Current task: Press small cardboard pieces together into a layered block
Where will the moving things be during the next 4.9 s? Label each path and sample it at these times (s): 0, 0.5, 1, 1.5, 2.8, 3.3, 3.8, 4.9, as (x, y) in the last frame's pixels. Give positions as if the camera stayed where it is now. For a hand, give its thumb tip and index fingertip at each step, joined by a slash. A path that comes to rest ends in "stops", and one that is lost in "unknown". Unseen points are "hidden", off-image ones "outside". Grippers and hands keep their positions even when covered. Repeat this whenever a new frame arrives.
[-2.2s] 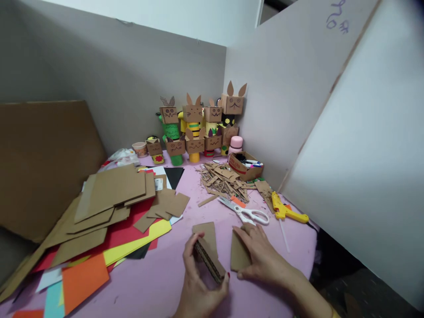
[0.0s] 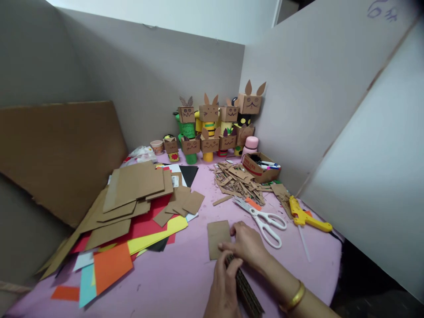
stack of small cardboard pieces: (246, 290) (233, 263) (233, 263) (236, 262) (226, 257) (228, 257) (225, 252) (229, 252)
left hand: (249, 303)/(241, 259) (237, 280)/(229, 241) (235, 283)/(232, 239) (237, 288)/(233, 240) (240, 273)/(213, 233) (225, 263)/(211, 237) (219, 259)/(204, 233) (215, 244)/(224, 246)
right hand: (220, 245)/(228, 240) (236, 252)/(234, 268) (238, 262)/(230, 253) (241, 255)/(236, 265) (232, 268)/(225, 241) (229, 270)/(216, 250) (239, 256)/(230, 242) (238, 238)/(231, 250)

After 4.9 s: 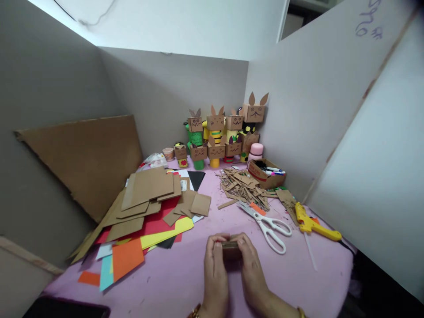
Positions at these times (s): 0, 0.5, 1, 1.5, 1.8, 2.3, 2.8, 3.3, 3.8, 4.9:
left hand: (217, 242)/(226, 245) (215, 245)/(222, 237) (215, 246)/(225, 239) (232, 250)/(231, 242) (232, 249)/(230, 241) (233, 247)/(234, 247) unknown
right hand: (240, 238)/(233, 249) (238, 240)/(231, 244) (237, 238)/(231, 248) (240, 236)/(238, 250) (248, 229)/(238, 229) (229, 227)/(220, 223) (243, 212)/(229, 219) (232, 277)/(222, 217) (228, 275)/(224, 215) (237, 254)/(225, 217)

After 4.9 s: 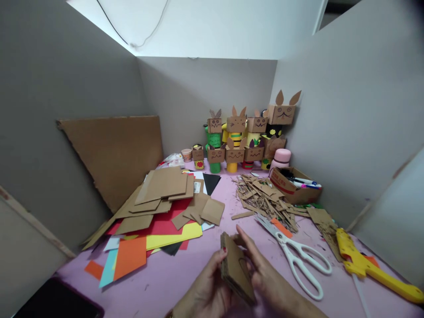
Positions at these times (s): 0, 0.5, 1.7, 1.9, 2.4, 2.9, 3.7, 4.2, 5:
stack of small cardboard pieces: (237, 269) (233, 262) (251, 273) (247, 272) (247, 278) (246, 276) (246, 276) (246, 275) (242, 269)
left hand: (229, 248)/(242, 254) (223, 243)/(239, 245) unknown
right hand: (252, 282)/(239, 228) (238, 301)/(231, 235) (245, 269)/(232, 234) (242, 264)/(231, 232) (243, 269)/(231, 237) (242, 250)/(230, 239) (243, 251)/(232, 238) (249, 253)/(237, 234) (257, 236)/(242, 236)

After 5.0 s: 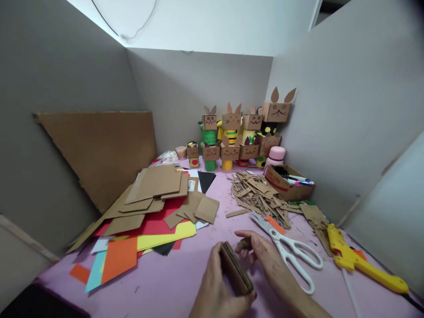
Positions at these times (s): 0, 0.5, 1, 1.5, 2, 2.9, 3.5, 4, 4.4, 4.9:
stack of small cardboard pieces: (236, 269) (237, 272) (235, 267) (225, 262) (228, 265) (225, 272) (222, 272) (230, 270) (220, 269) (230, 268)
right hand: (251, 235)/(236, 235) (251, 238)/(235, 238) (235, 283)/(234, 259) (230, 267)/(233, 264) (237, 250)/(231, 266) (239, 253)/(233, 267) (230, 267)/(225, 267) (256, 237)/(253, 233) (232, 265)/(225, 269) (254, 239)/(250, 233)

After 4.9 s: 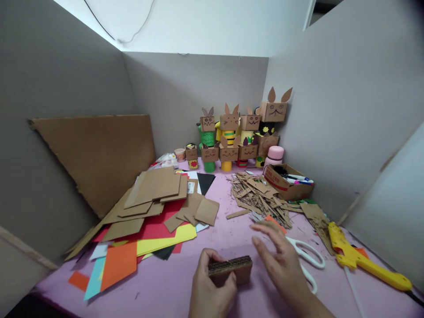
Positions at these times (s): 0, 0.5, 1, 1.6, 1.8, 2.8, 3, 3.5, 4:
stack of small cardboard pieces: (231, 270) (230, 270) (231, 271) (230, 275) (230, 275) (235, 280) (230, 282) (233, 274) (229, 268)
left hand: (230, 273)/(221, 265) (234, 269)/(221, 266) (231, 273)/(222, 267) (210, 255)/(212, 247) (215, 262)/(210, 239) (224, 264)/(228, 256) (237, 285)/(230, 274) (231, 277)/(225, 268) (226, 275)/(221, 264)
right hand: (254, 241)/(250, 235) (236, 254)/(236, 265) (252, 236)/(245, 220) (239, 250)/(232, 252) (240, 253)/(233, 253) (239, 254)/(233, 258) (240, 254)/(234, 258) (255, 238)/(237, 244) (244, 287)/(227, 249)

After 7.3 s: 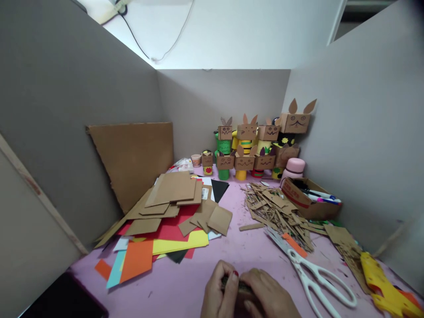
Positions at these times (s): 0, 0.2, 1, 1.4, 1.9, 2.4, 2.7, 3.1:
stack of small cardboard pieces: (242, 295) (243, 297) (249, 274) (252, 285) (252, 285) (253, 295) (255, 300) (257, 313)
left hand: (236, 272)/(236, 285) (234, 274)/(234, 288) (233, 278)/(230, 247) (250, 298)/(235, 253) (247, 301)/(241, 259) (248, 310)/(246, 270) outside/(243, 266) outside/(248, 265)

